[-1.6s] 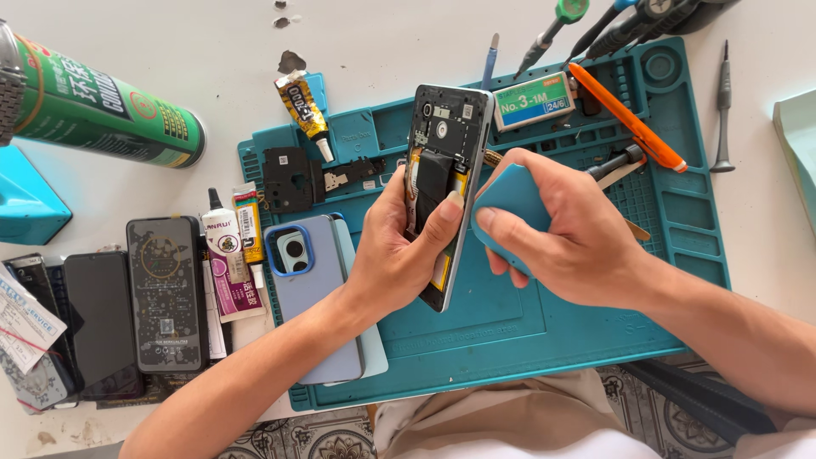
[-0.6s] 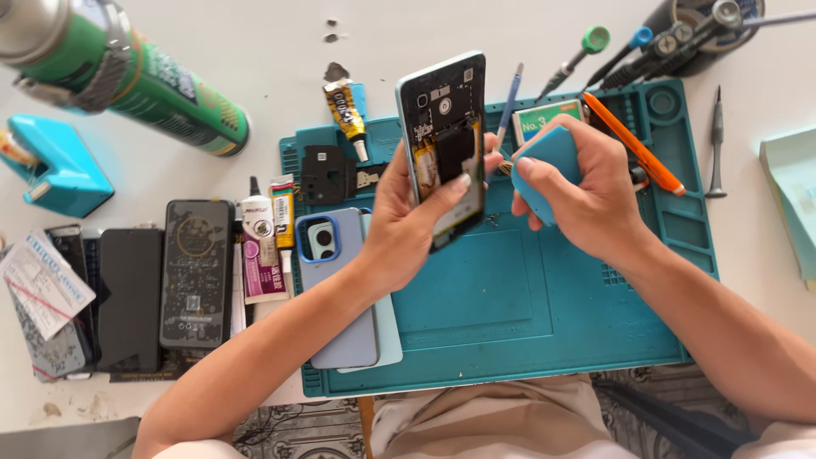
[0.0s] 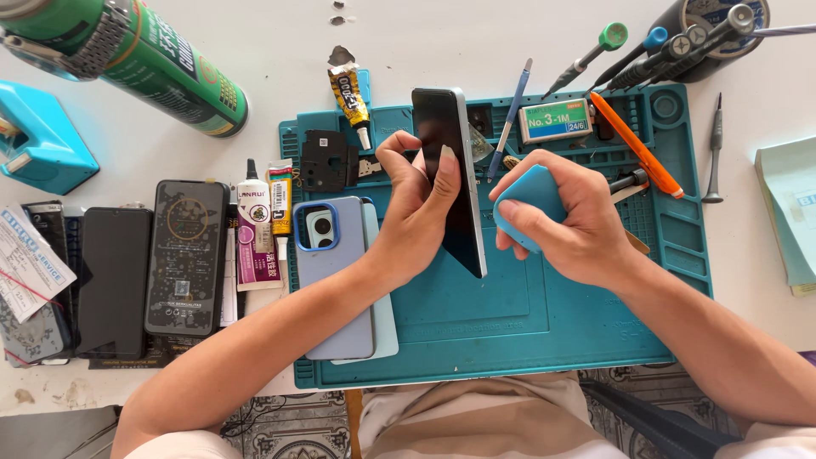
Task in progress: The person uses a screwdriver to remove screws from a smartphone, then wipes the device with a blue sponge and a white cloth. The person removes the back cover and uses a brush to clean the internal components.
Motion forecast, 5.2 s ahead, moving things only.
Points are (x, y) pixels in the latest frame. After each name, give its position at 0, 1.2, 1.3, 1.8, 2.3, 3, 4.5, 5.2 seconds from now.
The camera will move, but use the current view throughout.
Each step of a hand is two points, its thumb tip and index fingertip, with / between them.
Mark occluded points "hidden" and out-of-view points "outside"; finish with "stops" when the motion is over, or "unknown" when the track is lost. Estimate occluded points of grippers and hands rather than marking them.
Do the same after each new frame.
smartphone with exposed battery: (450, 179) (443, 175) (444, 177) (407, 180) (447, 203) (483, 221) (499, 216) (517, 247)
blue plastic pry card: (529, 204) (521, 218) (521, 222) (534, 219) (553, 194) (596, 190) (600, 193) (602, 207)
left hand: (444, 161)/(428, 152) (450, 156)/(450, 154) (452, 161)/(451, 153) (407, 149)/(432, 125) (456, 154)/(470, 174) (514, 228)/(502, 197) (526, 260)/(488, 214) (538, 286)/(488, 235)
right hand: (505, 207)/(501, 201) (495, 241)/(491, 216) (494, 245)/(492, 223) (501, 230)/(496, 215) (519, 189)/(521, 179) (566, 183)/(564, 187) (552, 199)/(556, 211) (552, 213)/(564, 219)

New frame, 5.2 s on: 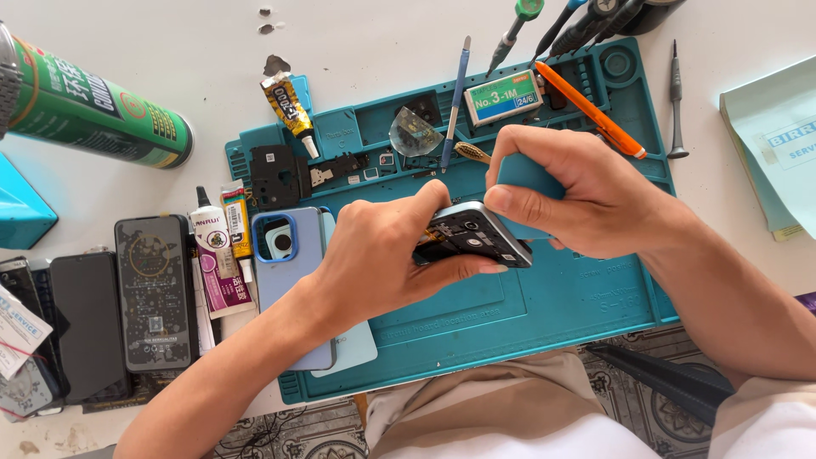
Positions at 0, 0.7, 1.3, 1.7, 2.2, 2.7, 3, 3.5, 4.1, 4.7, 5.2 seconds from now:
smartphone with exposed battery: (465, 237) (511, 294) (391, 256) (354, 198) (381, 218) (386, 237) (394, 243) (399, 243) (402, 244) (397, 256) (389, 208)
blue plastic pry card: (528, 189) (510, 254) (488, 167) (479, 265) stops
thin clear plastic pick: (414, 131) (414, 131) (414, 131) (414, 131) (434, 153) (460, 181) (481, 185) (463, 188) (450, 193) (448, 185) (460, 145)
left hand: (491, 274)/(434, 228) (522, 311)/(473, 274) (382, 289)/(446, 215) (296, 138)/(390, 163) (341, 160)/(423, 161) (394, 231)/(433, 186) (395, 252)/(444, 199) (407, 249)/(451, 197) (424, 260)/(453, 188) (401, 294)/(428, 203) (372, 143)/(423, 174)
right hand: (491, 198)/(508, 201) (495, 263)/(523, 244) (481, 171)/(487, 155) (470, 277)/(486, 252) (443, 173)/(413, 143) (463, 187)/(473, 166) (464, 188)/(482, 160) (477, 177)/(454, 180) (462, 190)/(456, 181) (457, 188)/(453, 176) (467, 148)/(456, 138)

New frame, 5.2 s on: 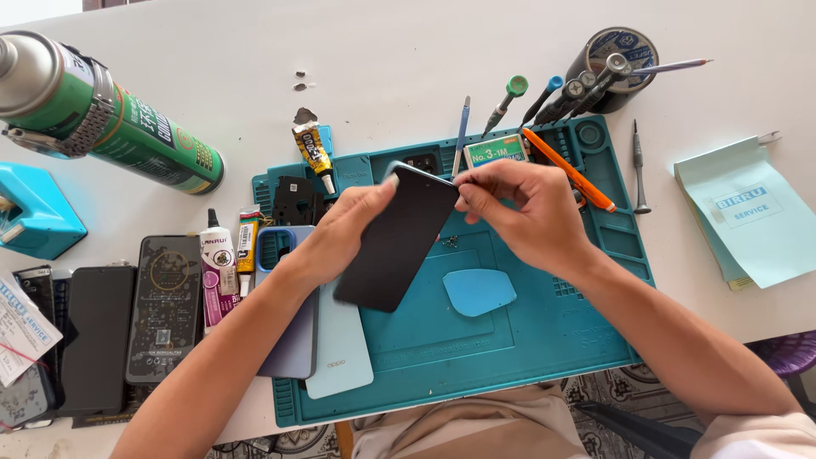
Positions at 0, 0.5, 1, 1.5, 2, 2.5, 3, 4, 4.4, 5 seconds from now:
smartphone with exposed battery: (396, 237) (399, 243) (398, 232) (401, 234) (399, 237) (396, 232) (393, 227) (364, 203) (364, 203) (355, 201)
thin clear plastic pick: (460, 186) (460, 185) (455, 206) (472, 214) (466, 220) (455, 231) (440, 238) (438, 282) (429, 268) (423, 269)
left hand: (387, 181)/(426, 211) (370, 178)/(432, 153) (409, 209)/(416, 224) (416, 215)/(425, 218) (418, 221)/(425, 224) (413, 213)/(420, 222) (407, 196)/(416, 211) (348, 156)/(371, 172) (316, 169)/(361, 172) (316, 168)/(360, 125)
right hand: (465, 190)/(457, 182) (465, 186)/(467, 191) (460, 209)/(450, 205) (464, 219)/(459, 210) (454, 228)/(455, 215) (441, 237)/(449, 238) (432, 250)/(464, 270) (428, 288)/(461, 298) (415, 293)/(419, 261) (416, 286)/(413, 221)

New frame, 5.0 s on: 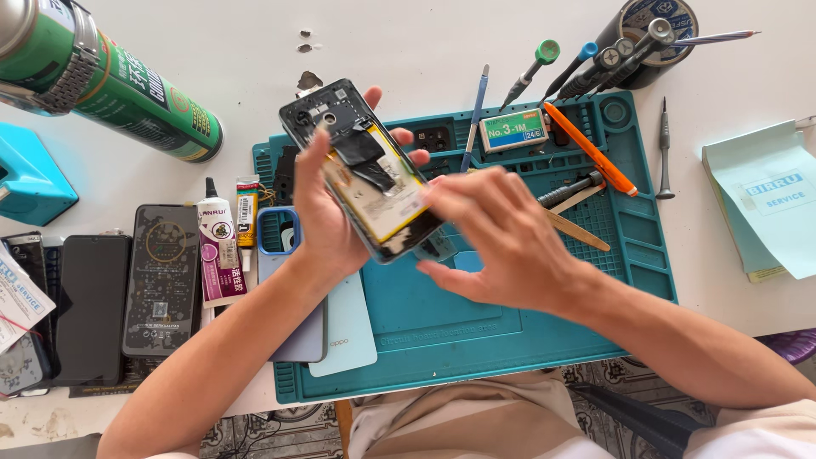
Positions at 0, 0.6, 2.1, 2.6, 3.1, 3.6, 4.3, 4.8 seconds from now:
smartphone with exposed battery: (363, 171) (365, 173) (378, 186) (379, 187) (383, 189) (386, 191) (372, 160) (370, 163)
blue plastic pry card: (468, 263) (468, 263) (468, 263) (468, 263) (468, 263) (468, 263) (468, 263) (485, 266)
thin clear plastic pick: (435, 246) (424, 250) (432, 259) (431, 260) (431, 264) (435, 258) (441, 250) (443, 247)
left hand: (322, 132)/(372, 87) (320, 132)/(379, 121) (361, 143)/(396, 149) (358, 141)/(400, 150) (366, 139)/(409, 154) (365, 140)/(414, 163) (368, 138)/(398, 136) (348, 152)/(385, 144)
right hand: (426, 264)/(427, 195) (432, 240)/(438, 188) (446, 254)/(436, 232) (441, 259)/(442, 235) (448, 265)/(440, 240) (443, 264)/(435, 248) (461, 235)/(485, 226) (480, 301)/(489, 238)

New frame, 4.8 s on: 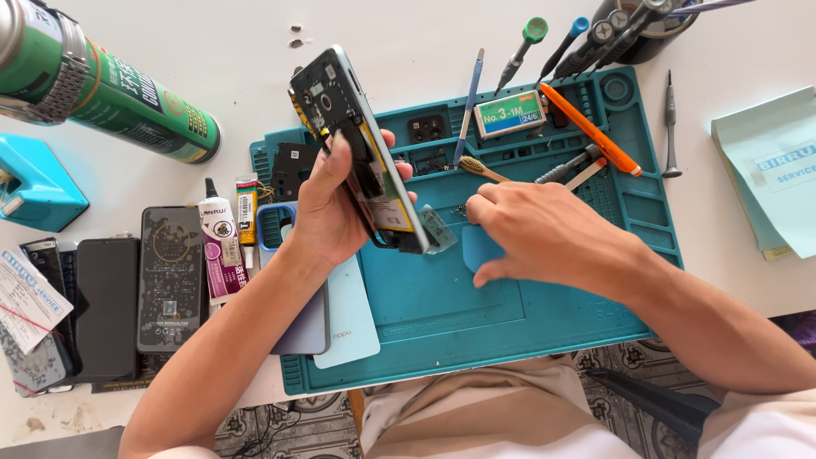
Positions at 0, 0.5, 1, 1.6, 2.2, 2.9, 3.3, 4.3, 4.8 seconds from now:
smartphone with exposed battery: (361, 150) (353, 165) (375, 189) (373, 190) (427, 222) (400, 153) (405, 160) (426, 178) (435, 184)
blue plastic pry card: (482, 250) (480, 232) (458, 252) (453, 257) (465, 235) (480, 186) (472, 205) (471, 216) (479, 227)
left hand: (337, 140)/(375, 130) (340, 154)/(361, 140) (391, 196)/(399, 186) (385, 196)/(393, 174) (438, 247)/(442, 215) (363, 149)/(396, 115) (357, 138)/(410, 119) (365, 144)/(432, 135) (385, 152)/(442, 151)
right hand: (479, 285)/(487, 222) (452, 228)/(466, 214) (435, 249)/(448, 238) (431, 258)/(443, 244) (455, 231)/(467, 215) (471, 138)/(466, 136) (448, 172)/(453, 161) (444, 190)/(442, 181) (455, 192)/(458, 198)

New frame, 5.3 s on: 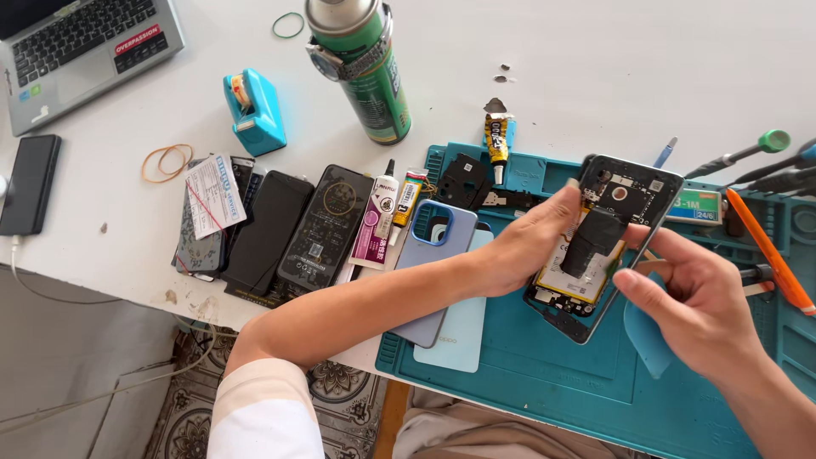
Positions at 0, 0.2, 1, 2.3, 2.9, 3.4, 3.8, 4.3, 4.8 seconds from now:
smartphone with exposed battery: (602, 247) (602, 252) (598, 265) (608, 243) (618, 280) (612, 272) (602, 261) stops
blue plastic pry card: (648, 329) (644, 333) (623, 340) hidden hidden (750, 311) stops
slim blue spudger: (664, 154) (664, 154) (664, 154) (664, 154) (722, 209) (795, 223) (787, 261) outside (764, 196)
phone midframe with light blue rim: hidden hidden (616, 251) (517, 227) (532, 244) (530, 241) (526, 233) stops
left hand: (573, 190)/(619, 199) (587, 201)/(622, 203) (594, 252)/(618, 226) (582, 195)/(644, 212) (597, 229)/(657, 258) (593, 217)/(645, 247) (586, 208)/(637, 234) stops
right hand: (623, 277)/(615, 228) (617, 285)/(612, 226) (584, 323)/(591, 252) (639, 237)/(642, 220) (700, 193)/(706, 189) (808, 203)/outside outside/(781, 198) outside (754, 207)/(731, 217)

